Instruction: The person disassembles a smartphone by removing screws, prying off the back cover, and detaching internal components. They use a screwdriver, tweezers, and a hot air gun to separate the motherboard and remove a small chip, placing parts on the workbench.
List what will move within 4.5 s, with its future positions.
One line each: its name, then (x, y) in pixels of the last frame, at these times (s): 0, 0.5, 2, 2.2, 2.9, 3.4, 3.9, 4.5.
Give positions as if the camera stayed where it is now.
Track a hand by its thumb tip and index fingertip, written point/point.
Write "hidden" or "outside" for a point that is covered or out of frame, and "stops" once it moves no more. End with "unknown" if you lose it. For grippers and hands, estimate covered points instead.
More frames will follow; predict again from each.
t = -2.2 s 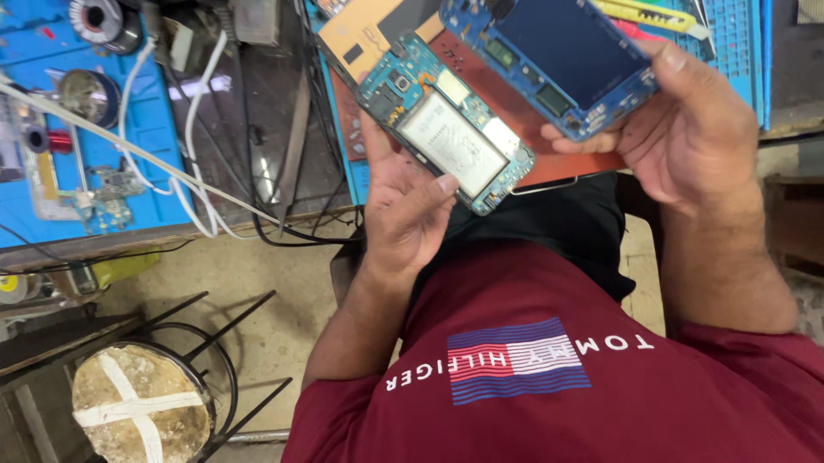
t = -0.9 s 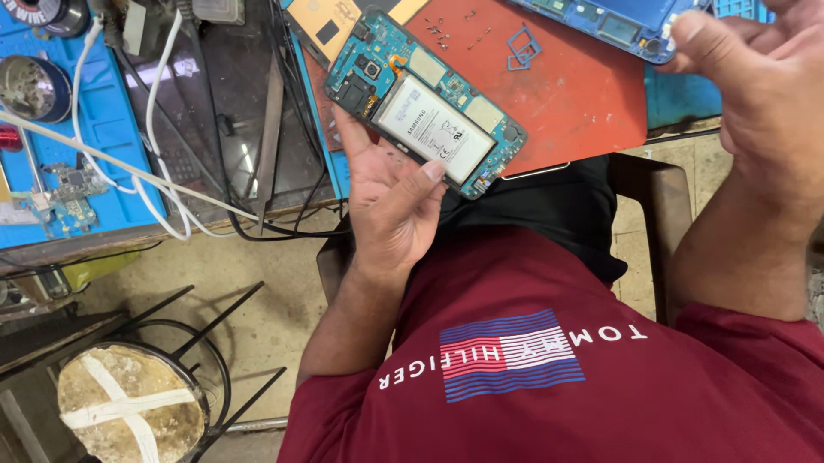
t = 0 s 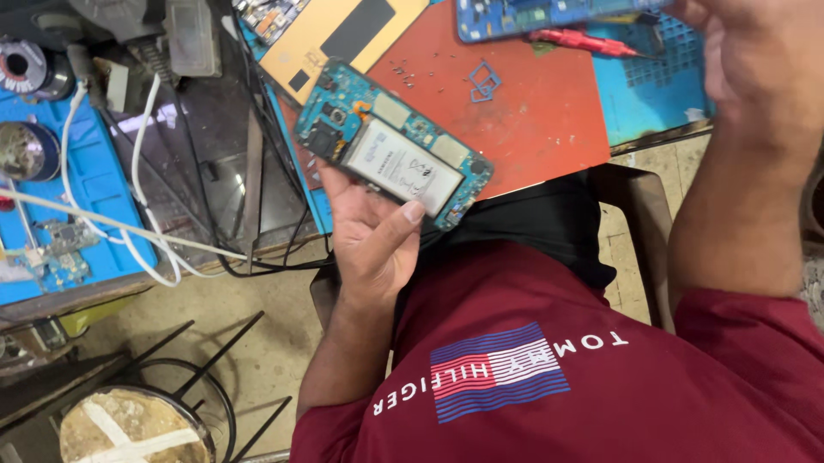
blue phone back cover: (554, 13) outside stops
phone body with battery: (394, 147) (382, 142) (377, 138) (378, 135) (407, 154) (427, 173) (434, 172) (443, 174)
teal motherboard: (420, 127) (405, 122) (400, 113) (405, 112) (436, 135) (426, 138) (432, 140) (474, 154)
left hand: (420, 208)/(329, 117) (433, 216)/(327, 116) (430, 205)/(328, 133) (424, 196)/(334, 133) (436, 202)/(362, 139) (473, 215)/(427, 172) (480, 219)/(438, 172) (464, 215)/(413, 155)

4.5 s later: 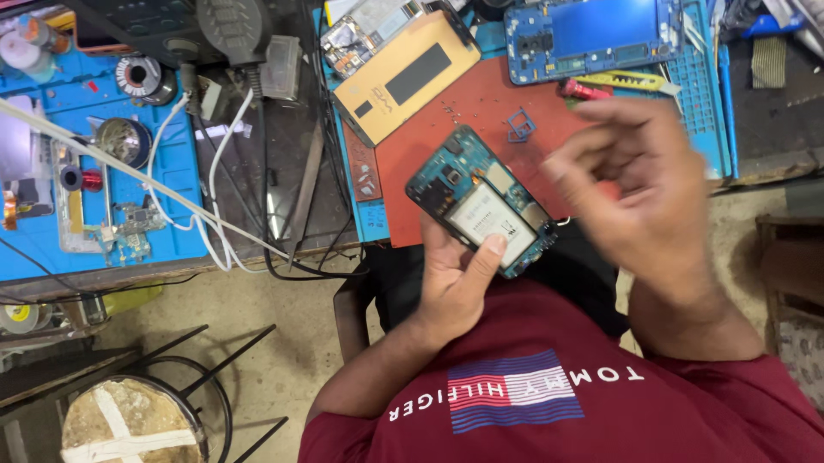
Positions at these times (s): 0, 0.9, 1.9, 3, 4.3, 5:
phone body with battery: (480, 203) (449, 177) (446, 175) stops
teal motherboard: (511, 188) (473, 162) (471, 161) stops
metal tweezers: hidden hidden hidden (739, 153) (690, 231) (612, 253)
left hand: (495, 243)/(455, 183) (469, 223)/(395, 148) (470, 225)/(394, 149) (463, 227)/(395, 149) (476, 225)/(403, 142) (477, 229)/(398, 143)
right hand: (556, 167)/(588, 120) (727, 86)/(733, 91) (753, 176)/(761, 167) (790, 136)/(743, 136) (634, 243)/(619, 226) (535, 247)/(555, 241)

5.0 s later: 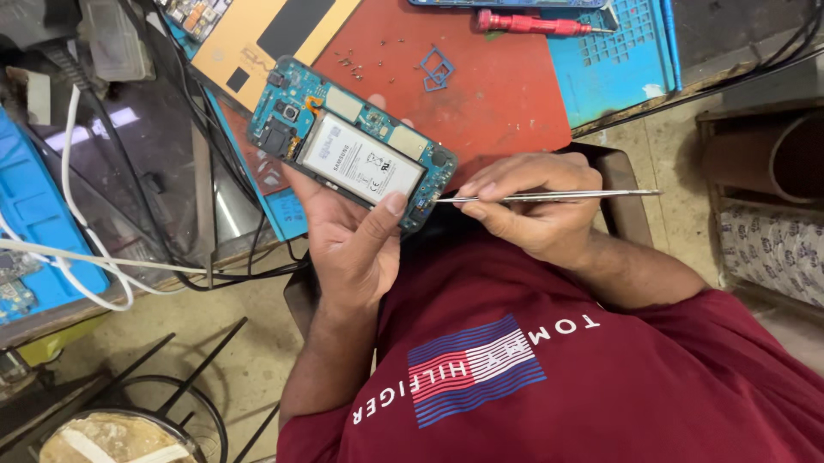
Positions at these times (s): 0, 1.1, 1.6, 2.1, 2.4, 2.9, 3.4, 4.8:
metal tweezers: (551, 195) (557, 195) (536, 212) (529, 214) (533, 208) (533, 204) outside (555, 198)
left hand: (403, 198)/(293, 113) (403, 194)/(299, 117) (402, 191)/(301, 114) (404, 195)/(303, 114) (409, 196)/(297, 116) (400, 191)/(279, 122) (395, 186)/(280, 122) (383, 183)/(294, 110)
right hand: (472, 204)/(491, 193) (482, 197)/(498, 191) (459, 205)/(479, 197) (460, 205)/(481, 198) (464, 211)/(482, 193) (464, 204)/(486, 195) outside (481, 176)/(506, 176)

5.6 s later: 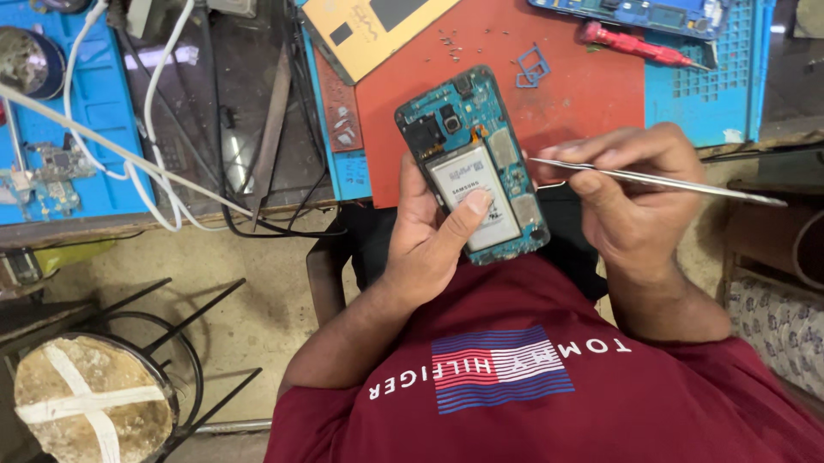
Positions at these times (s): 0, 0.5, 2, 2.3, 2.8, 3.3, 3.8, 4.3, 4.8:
phone body with battery: (471, 167) (474, 180) (491, 184) (483, 175) (483, 178) (464, 157) (345, 37) (335, 3) outside
teal motherboard: (511, 167) (511, 183) (533, 192) (528, 178) (536, 182) (558, 192) (531, 151) (514, 162) (514, 162)
metal tweezers: (657, 180) (652, 184) (685, 148) (586, 190) (586, 179) (628, 195) (523, 203) (522, 303) (553, 261)
left hand: (478, 199)/(455, 146) (482, 208)/(462, 150) (511, 220)/(484, 163) (510, 206)/(475, 159) (510, 196)/(484, 158) (504, 190)/(460, 136) (368, 34)/outside (325, 52)/outside (336, 46)/outside
right hand: (583, 178)/(611, 164) (572, 177)/(595, 169) (636, 153)/(634, 140) (519, 198)/(553, 153) (513, 189)/(545, 153) (545, 203)/(579, 174) (557, 171)/(554, 157) (490, 278)/(509, 258) (527, 252)/(547, 240)

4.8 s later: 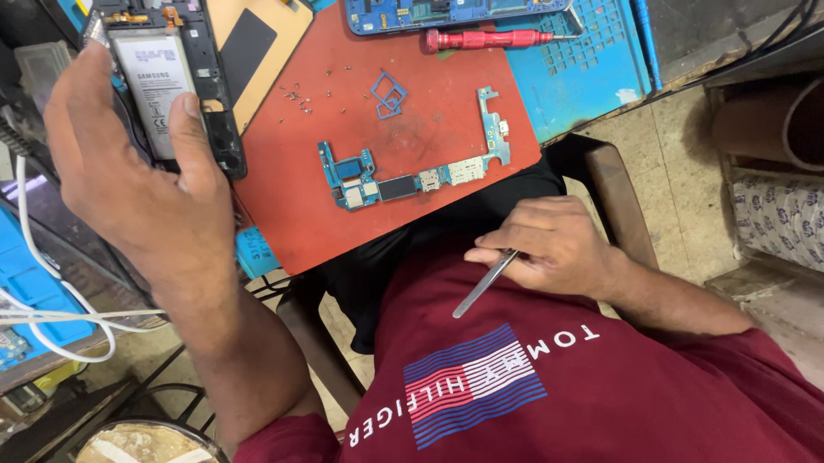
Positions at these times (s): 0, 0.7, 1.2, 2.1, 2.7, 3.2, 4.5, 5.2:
phone body with battery: (170, 80) (153, 169) stops
teal motherboard: (427, 179) (443, 172) (475, 174) (425, 144) (434, 143) (434, 145) (551, 118) (500, 111)
metal tweezers: (487, 282) (571, 157) (663, 19) stops
left hand: (190, 132)/(124, 83) (424, 198)/(428, 179) (455, 220)/(435, 227) (355, 213)/(333, 183) (362, 211)/(336, 185) (362, 211)/(337, 184) (430, 219)/(427, 171) (396, 230)/(383, 187)
right hand: (474, 262)/(490, 245) (686, 59)/(685, 54) (493, 198)/(509, 154) (449, 131)/(436, 117) (490, 150)/(476, 125) (486, 153)/(475, 128) (713, 137)/(686, 129) (702, 88)/outside

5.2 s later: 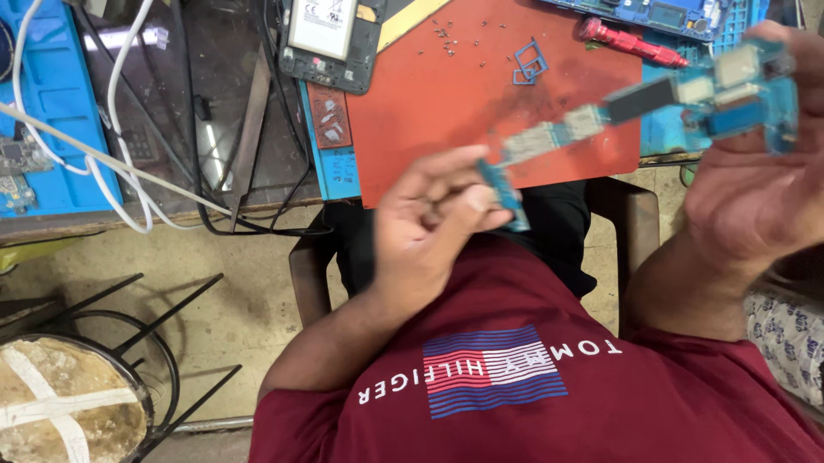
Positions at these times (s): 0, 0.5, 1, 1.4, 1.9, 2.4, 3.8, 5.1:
teal motherboard: (618, 108) (349, 106) (463, 166) (435, 223) (509, 143) (515, 118) (532, 102) (532, 102)
small blue SIM trays: (528, 64) (515, 46) (498, 23) (489, 19) stops
left hand: (471, 195)/(471, 150) (282, 220)/(255, 187) (361, 231)/(352, 195) (334, 257)/(334, 222) (422, 207)/(421, 165) (426, 187)/(413, 120) (469, 197)/(454, 100) outside
right hand: (814, 133)/(801, 44) (524, 69)/(529, 41) (578, 76)/(569, 51) (477, 107)/(456, 67) (561, 169)/(601, 103) (567, 163)/(607, 121) (548, 187)/(562, 175) (563, 199)/(566, 204)

